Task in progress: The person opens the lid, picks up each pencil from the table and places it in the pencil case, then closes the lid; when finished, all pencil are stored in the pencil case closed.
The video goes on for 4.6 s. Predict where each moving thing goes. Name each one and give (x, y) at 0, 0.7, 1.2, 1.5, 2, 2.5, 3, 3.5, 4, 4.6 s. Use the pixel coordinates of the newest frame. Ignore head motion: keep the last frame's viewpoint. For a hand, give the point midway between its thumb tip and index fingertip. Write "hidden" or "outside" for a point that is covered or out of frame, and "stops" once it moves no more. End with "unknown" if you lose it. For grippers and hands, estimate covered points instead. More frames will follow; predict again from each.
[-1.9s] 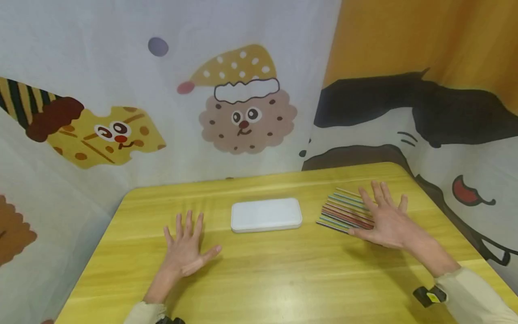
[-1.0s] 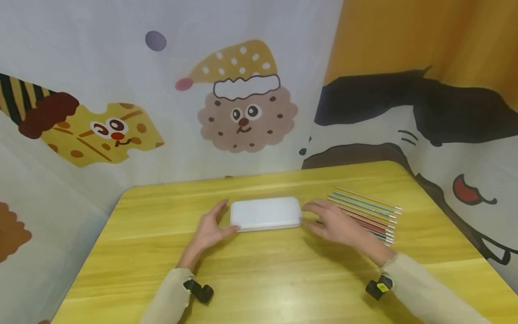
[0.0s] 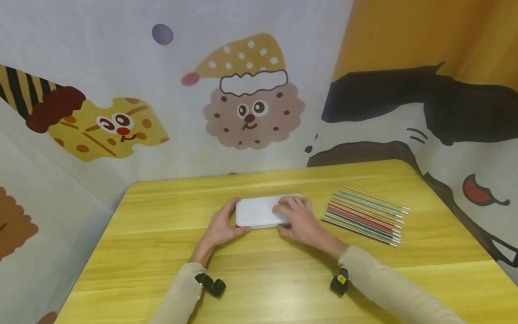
right hand: (277, 221) (277, 219) (277, 220) (277, 219) (277, 219) (277, 219) (280, 214) (292, 207) (296, 196) (299, 187)

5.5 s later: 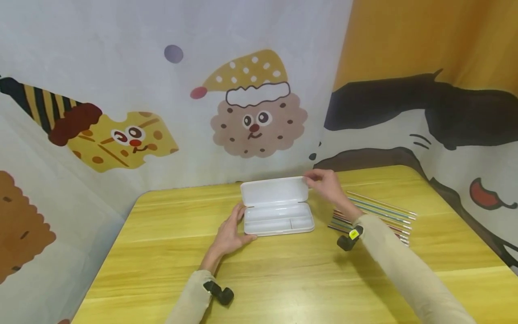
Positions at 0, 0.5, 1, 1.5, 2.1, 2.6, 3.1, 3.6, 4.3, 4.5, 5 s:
dark blue pencil: (365, 237) (365, 237) (365, 237) (365, 237) (365, 237) (365, 237) (366, 237) (366, 237) (365, 236) (357, 229) (323, 217)
right hand: (306, 178) (307, 178) (307, 177) (317, 182) (375, 231) (388, 243) (388, 244) (389, 246) (387, 245) (378, 237) (342, 219)

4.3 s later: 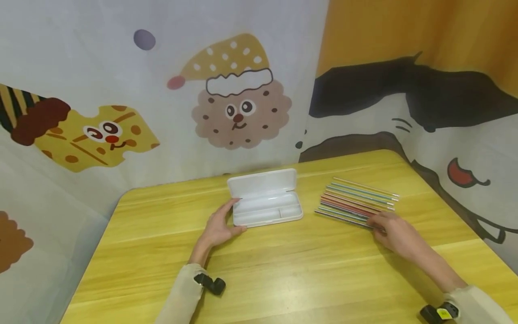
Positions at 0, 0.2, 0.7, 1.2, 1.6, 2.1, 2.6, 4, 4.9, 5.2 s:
dark blue pencil: (351, 222) (344, 215) (310, 206) (283, 203) (271, 205) (268, 206) (265, 208) hidden hidden hidden
right hand: (372, 229) (364, 222) (329, 206) (304, 201) (292, 202) (287, 203) (284, 205) (360, 220) (379, 228) (379, 228)

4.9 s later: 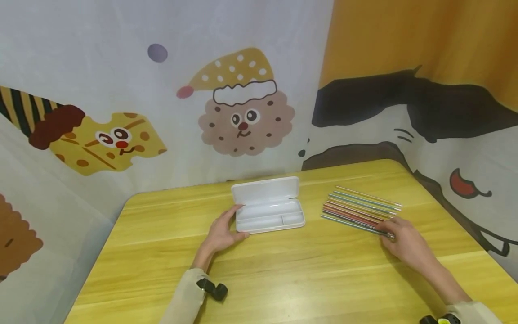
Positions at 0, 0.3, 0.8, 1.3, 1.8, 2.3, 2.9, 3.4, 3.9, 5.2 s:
teal pencil: (357, 226) (357, 227) (357, 227) (356, 229) (345, 221) (321, 215) (296, 211) (280, 211) (273, 212) (270, 212)
right hand: (381, 236) (381, 236) (379, 237) (377, 237) (366, 229) (342, 219) (317, 211) (302, 209) (295, 209) (291, 209)

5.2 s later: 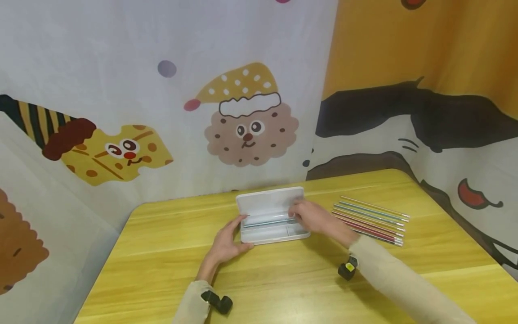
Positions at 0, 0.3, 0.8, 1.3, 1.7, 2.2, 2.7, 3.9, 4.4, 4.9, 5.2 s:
dark blue pencil: (363, 233) (363, 233) (363, 233) (363, 233) (363, 234) (363, 234) (364, 235) (310, 218) (293, 221) (282, 221) (277, 222)
right hand: (296, 218) (318, 216) (366, 233) (382, 243) (386, 244) (386, 244) (387, 246) (331, 221) (316, 219) (304, 220) (300, 220)

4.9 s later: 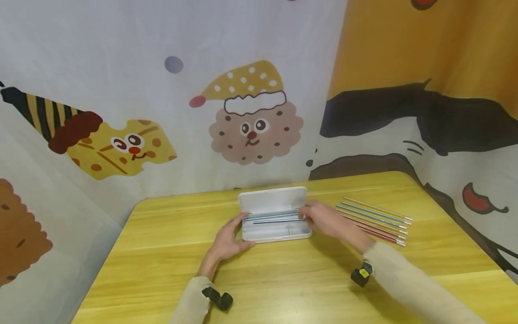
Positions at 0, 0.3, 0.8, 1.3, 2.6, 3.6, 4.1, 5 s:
dark blue pencil: (284, 221) (279, 221) (275, 222) (273, 223) (275, 218) stops
right hand: (306, 220) (302, 219) (298, 219) (294, 219) (355, 222) (388, 240) stops

